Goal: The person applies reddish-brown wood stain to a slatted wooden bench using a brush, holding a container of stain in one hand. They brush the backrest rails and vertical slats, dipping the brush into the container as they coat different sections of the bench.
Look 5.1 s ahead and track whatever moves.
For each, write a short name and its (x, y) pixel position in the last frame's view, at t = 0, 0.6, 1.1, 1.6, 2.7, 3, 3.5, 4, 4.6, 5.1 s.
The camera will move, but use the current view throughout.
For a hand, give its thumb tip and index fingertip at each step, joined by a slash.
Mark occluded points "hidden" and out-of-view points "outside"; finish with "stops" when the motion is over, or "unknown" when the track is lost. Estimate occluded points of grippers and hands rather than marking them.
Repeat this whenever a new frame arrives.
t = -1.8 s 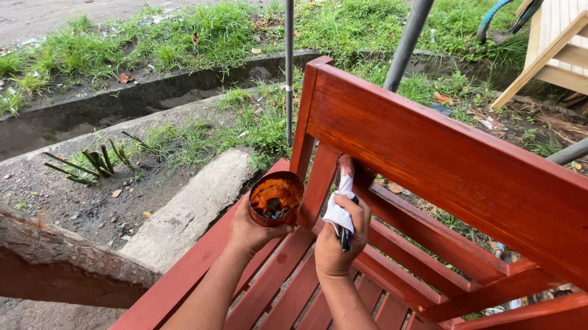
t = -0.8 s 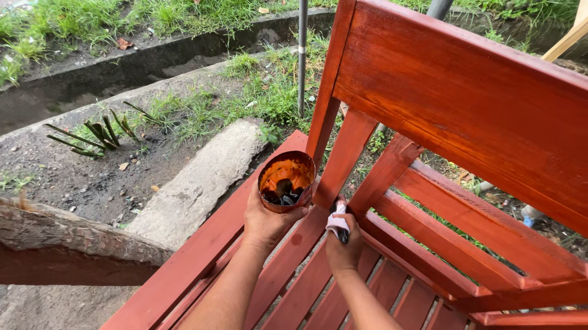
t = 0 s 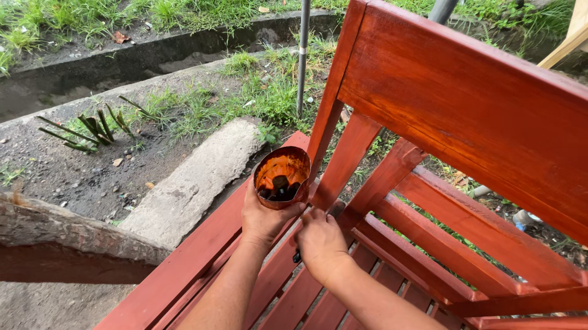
plastic cup of wood stain: (281, 178) (289, 168) (279, 152) (275, 151) (246, 149) (245, 149) (250, 154) (247, 150) (269, 156) (263, 154)
paintbrush wrapped in white cloth: (314, 234) (319, 221) (340, 175) (342, 196) (316, 149) (307, 174) (302, 204) (310, 205) (337, 152) (333, 158)
left hand: (305, 205)/(273, 170) (311, 193)/(272, 160) (304, 181)/(266, 148) (298, 182)/(251, 148) (275, 171)/(221, 145) (273, 172)/(221, 144) (277, 178)/(225, 152) (276, 174)/(222, 148) (295, 181)/(243, 151) (287, 179)/(238, 151)
right hand: (306, 243)/(305, 241) (312, 228)/(314, 224) (324, 181)/(329, 177) (332, 209)/(328, 205) (297, 165)/(300, 157) (292, 182)/(295, 182) (300, 214)/(296, 216) (312, 210)/(307, 210) (338, 168)/(335, 168) (329, 176)/(324, 176)

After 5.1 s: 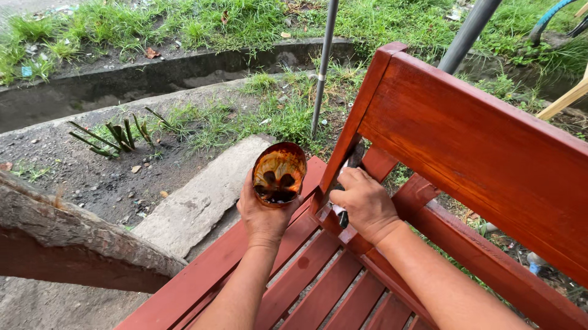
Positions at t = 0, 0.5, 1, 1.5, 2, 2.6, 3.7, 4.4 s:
paintbrush wrapped in white cloth: (347, 183) (327, 212) (323, 224) (345, 222) (309, 226) (338, 207) (337, 215) (314, 222)
right hand: (342, 201)/(337, 200) (320, 225)/(320, 225) (322, 236)/(317, 233) (340, 227)/(346, 223) (310, 236)/(304, 226) (333, 208)/(342, 203) (334, 218)/(340, 210) (312, 230)/(312, 220)

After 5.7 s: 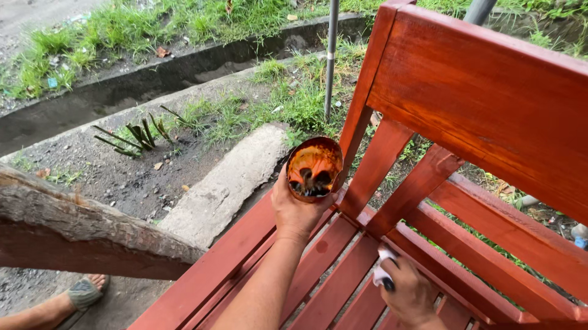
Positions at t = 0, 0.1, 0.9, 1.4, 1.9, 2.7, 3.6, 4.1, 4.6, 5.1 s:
plastic cup of wood stain: (314, 169) (316, 168) (303, 168) (326, 175) (349, 186) (415, 267) outside (483, 312) (400, 237) (335, 195)
paintbrush wrapped in white cloth: (384, 266) (371, 255) (345, 242) (399, 284) (446, 324) outside outside outside (548, 258) (458, 183)
left hand: (335, 195)/(293, 162) (337, 195)/(294, 161) (325, 195)/(289, 166) (345, 206)/(312, 169) (377, 220)/(336, 180) (448, 306)/(400, 257) outside/(462, 304) outside/(472, 286) (405, 283)/(389, 219) (351, 230)/(315, 184)
right hand: (385, 279)/(382, 258) (370, 263)/(367, 248) (342, 253)/(340, 242) (398, 299)/(395, 287) outside/(443, 329) outside outside outside (551, 266)/(566, 261) (454, 196)/(463, 187)

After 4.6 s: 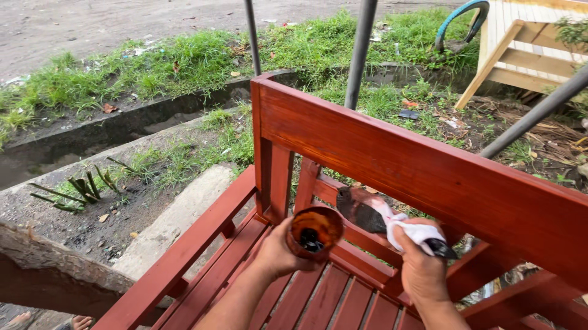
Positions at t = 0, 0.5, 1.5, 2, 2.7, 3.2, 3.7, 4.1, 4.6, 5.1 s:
plastic cup of wood stain: (313, 233) (264, 210) (260, 216) (264, 209) (245, 200) (238, 195) (239, 199) (241, 201) (241, 200) (237, 202)
paintbrush wrapped in white cloth: (395, 225) (332, 183) (307, 244) (339, 184) (297, 180) (284, 225) (287, 243) (305, 193) (302, 194) (290, 208)
left hand: (318, 267)/(307, 222) (277, 235)/(248, 204) (275, 237)/(246, 210) (280, 232)/(253, 201) (267, 219)/(231, 194) (260, 212)/(217, 191) (259, 217)/(218, 196) (262, 216)/(223, 196) (263, 215)/(224, 194) (260, 218)/(220, 198)
right hand: (397, 230)/(404, 224) (333, 192)/(334, 184) (314, 255)/(306, 245) (342, 194)/(338, 180) (300, 201)/(293, 191) (285, 243)/(284, 236) (290, 255)/(284, 248) (311, 204)/(302, 192) (304, 207)/(299, 194) (292, 216)/(288, 209)

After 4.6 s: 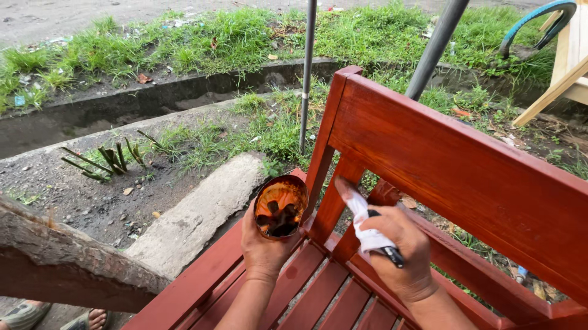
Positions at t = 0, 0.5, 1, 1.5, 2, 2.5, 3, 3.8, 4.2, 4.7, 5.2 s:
plastic cup of wood stain: (280, 207) (275, 209) (277, 214) (288, 210) (287, 196) (305, 199) (395, 222) (321, 206) (270, 197) (272, 186) (292, 182)
paintbrush wrapped in white cloth: (366, 220) (337, 226) (315, 250) (365, 210) (338, 171) (464, 254) outside outside (468, 270) (340, 208) (376, 244)
left hand: (304, 228)/(262, 197) (299, 231)/(257, 201) (299, 235)/(256, 206) (309, 232)/(269, 199) (312, 217)/(269, 185) (329, 227)/(284, 190) (424, 259)/(372, 208) (349, 241)/(309, 196) (296, 228)/(244, 185) (307, 221)/(247, 177) (320, 216)/(266, 173)
right hand: (364, 236)/(363, 221) (338, 235)/(335, 227) (316, 259)/(314, 253) (366, 223)/(363, 210) (331, 179)/(336, 170) (455, 264)/(472, 258) outside outside (434, 277)/(456, 275) (321, 227)/(333, 214) (367, 267)/(370, 255)

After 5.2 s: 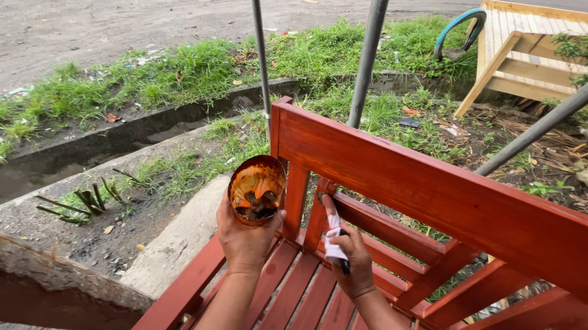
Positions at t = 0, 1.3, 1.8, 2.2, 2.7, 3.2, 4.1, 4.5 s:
plastic cup of wood stain: (256, 190) (300, 208) (310, 238) (306, 243) (285, 238) (279, 229) (275, 221) (271, 223)
paintbrush wrapped in white cloth: (334, 231) (381, 228) (319, 248) (334, 257) (372, 254) (416, 275) (328, 240) (416, 287)
left hand: (283, 213)/(234, 185) (310, 231)/(276, 195) (317, 268)/(298, 216) (310, 276)/(298, 233) (289, 273)/(272, 230) (287, 263)/(269, 222) (286, 253)/(262, 217) (281, 255)/(260, 219)
right hand: (331, 251)/(331, 241) (374, 237)/(391, 231) (310, 255)/(313, 252) (345, 284)/(339, 262) (369, 265)/(378, 260) (410, 288)/(417, 279) (321, 256)/(326, 245) (407, 294)/(417, 293)

